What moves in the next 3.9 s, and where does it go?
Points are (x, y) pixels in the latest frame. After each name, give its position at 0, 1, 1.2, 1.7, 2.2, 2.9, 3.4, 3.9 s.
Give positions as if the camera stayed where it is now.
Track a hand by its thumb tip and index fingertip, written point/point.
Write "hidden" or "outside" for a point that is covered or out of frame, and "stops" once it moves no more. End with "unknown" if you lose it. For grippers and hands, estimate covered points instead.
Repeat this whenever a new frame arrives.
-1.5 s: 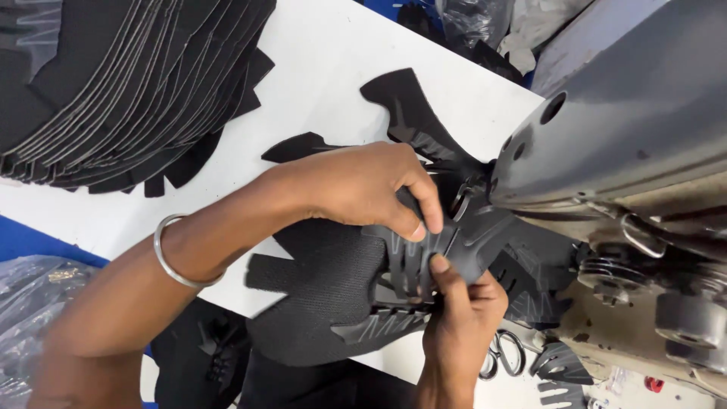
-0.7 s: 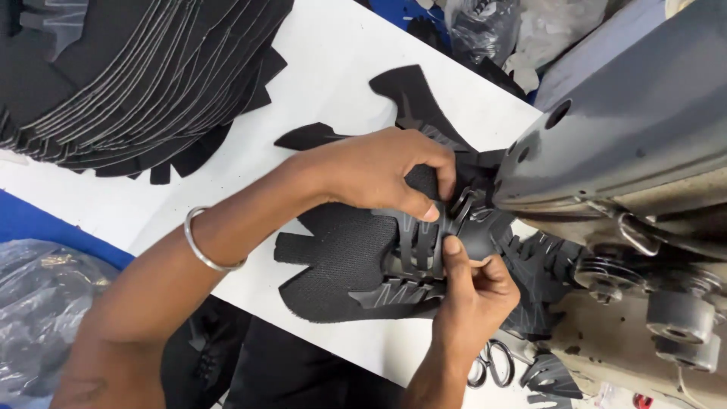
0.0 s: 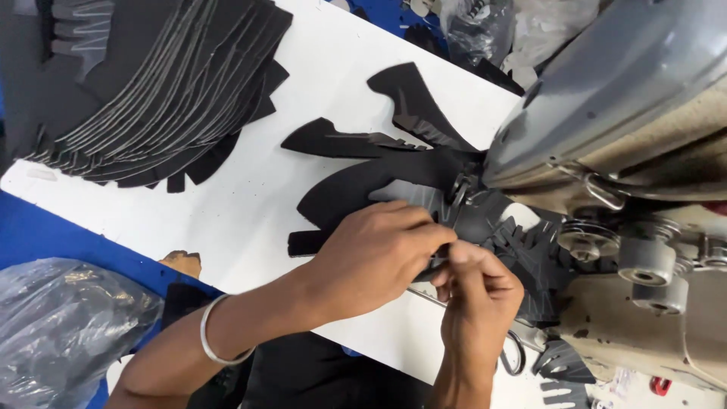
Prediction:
black mesh shoe upper with grey trim: (392, 199) (399, 210) (400, 210) (400, 208) (400, 215) (402, 214) (460, 223) (411, 244)
left hand: (431, 258)/(448, 245) (433, 257)/(450, 239) (431, 257)/(445, 238) (438, 256)/(444, 236) (432, 257)/(443, 242) (431, 262)/(446, 238) (453, 242)/(453, 212) (453, 226)/(446, 205)
right hand: (460, 253)/(451, 247) (468, 252)/(473, 235) (463, 244)/(471, 229) (463, 241)/(469, 226) (465, 242)/(467, 226) (468, 241)/(474, 222) (459, 242)/(481, 228) (462, 238)/(491, 219)

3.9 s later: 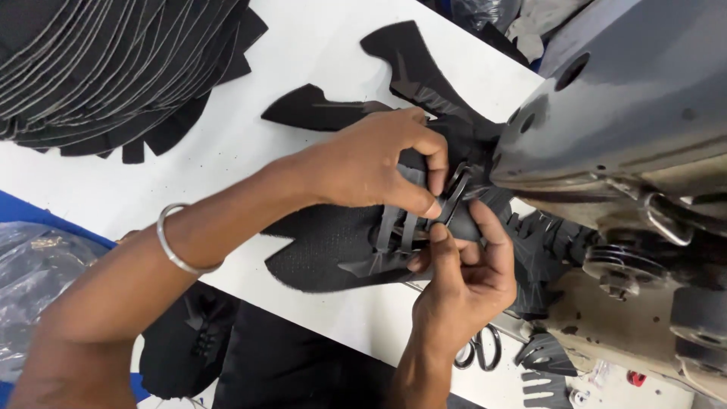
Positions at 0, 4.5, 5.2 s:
black mesh shoe upper with grey trim: (386, 233) (396, 189) (396, 189)
black mesh shoe upper with grey trim: (415, 97) (293, 218) (272, 259)
metal scissors: (479, 341) (450, 310) (308, 256)
left hand: (431, 214)/(424, 191) (316, 216)/(297, 197) (288, 249)/(266, 248)
right hand: (440, 227)/(472, 207) (454, 347)/(454, 329) (373, 276)/(373, 234)

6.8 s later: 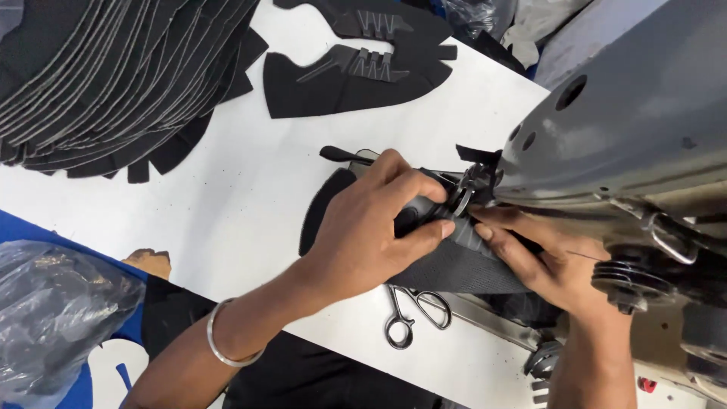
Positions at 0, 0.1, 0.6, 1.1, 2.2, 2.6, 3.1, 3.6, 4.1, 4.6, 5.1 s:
black mesh shoe upper with grey trim: (443, 250) (446, 250) (437, 217) (445, 229) (450, 235) (459, 233) (460, 232) (449, 230) (447, 231) (449, 236) (438, 255)
left hand: (450, 227)/(436, 200) (450, 223)/(436, 195) (450, 192)/(481, 192) (466, 255)/(440, 199) (453, 244)/(444, 196) (459, 245)/(449, 195) (460, 244)/(449, 195) (466, 234)/(445, 200) (462, 239)/(445, 200) (465, 248)/(451, 205) (444, 235)/(448, 180)
right hand: (497, 235)/(493, 216) (495, 236)/(490, 211) (453, 266)/(482, 233) (509, 248)/(518, 238) (504, 232)/(501, 234) (510, 232)/(514, 242) (491, 231)/(498, 246) (501, 236)/(506, 237) (485, 241)/(497, 226) (489, 246)/(506, 201) (474, 251)/(478, 210)

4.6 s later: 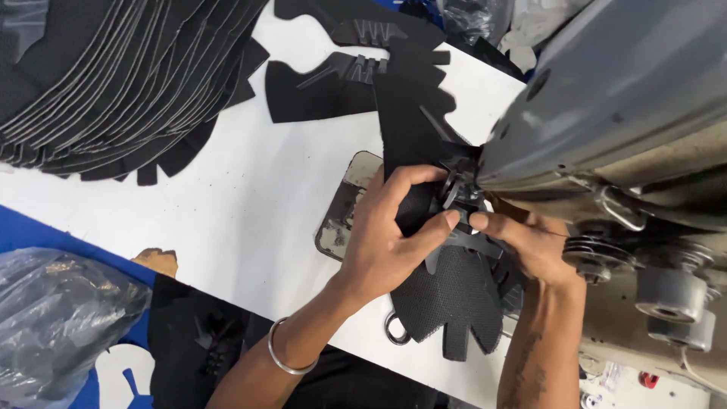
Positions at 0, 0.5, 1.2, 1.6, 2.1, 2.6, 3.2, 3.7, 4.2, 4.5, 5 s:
black mesh shoe upper with grey trim: (437, 210) (428, 230) (408, 201) (409, 186) (410, 187) (409, 217) (450, 232) (444, 224) (428, 203) (411, 200) (432, 198)
left hand: (452, 218)/(437, 178) (431, 206)/(433, 155) (448, 177)/(478, 171) (457, 176)/(480, 176) (456, 179)/(477, 175) (437, 192)/(482, 157) (428, 209)/(432, 181) (430, 192)/(428, 150) (457, 235)/(456, 216) (445, 229)/(442, 213) (424, 202)/(407, 182)
right hand: (477, 221)/(492, 176) (464, 227)/(467, 188) (446, 214)/(492, 192) (459, 210)/(504, 197) (457, 206)/(503, 189) (480, 269)/(546, 258) (520, 292)/(581, 257) unknown

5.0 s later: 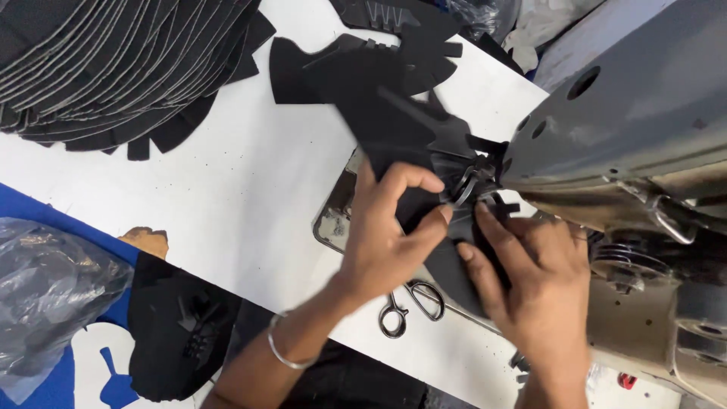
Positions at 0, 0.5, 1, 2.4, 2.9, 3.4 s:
black mesh shoe upper with grey trim: (449, 199) (464, 203) (442, 199) (451, 221) (455, 224) (457, 227)
left hand: (441, 202)/(426, 180) (457, 209)/(463, 159) (441, 209)/(438, 165) (445, 213)/(446, 175) (448, 213)/(449, 177) (449, 218)/(450, 179)
right hand: (460, 253)/(477, 213) (504, 259)/(529, 242) (493, 231)/(509, 228) (501, 219)/(489, 233) (487, 222)/(485, 239) (491, 225)/(494, 250)

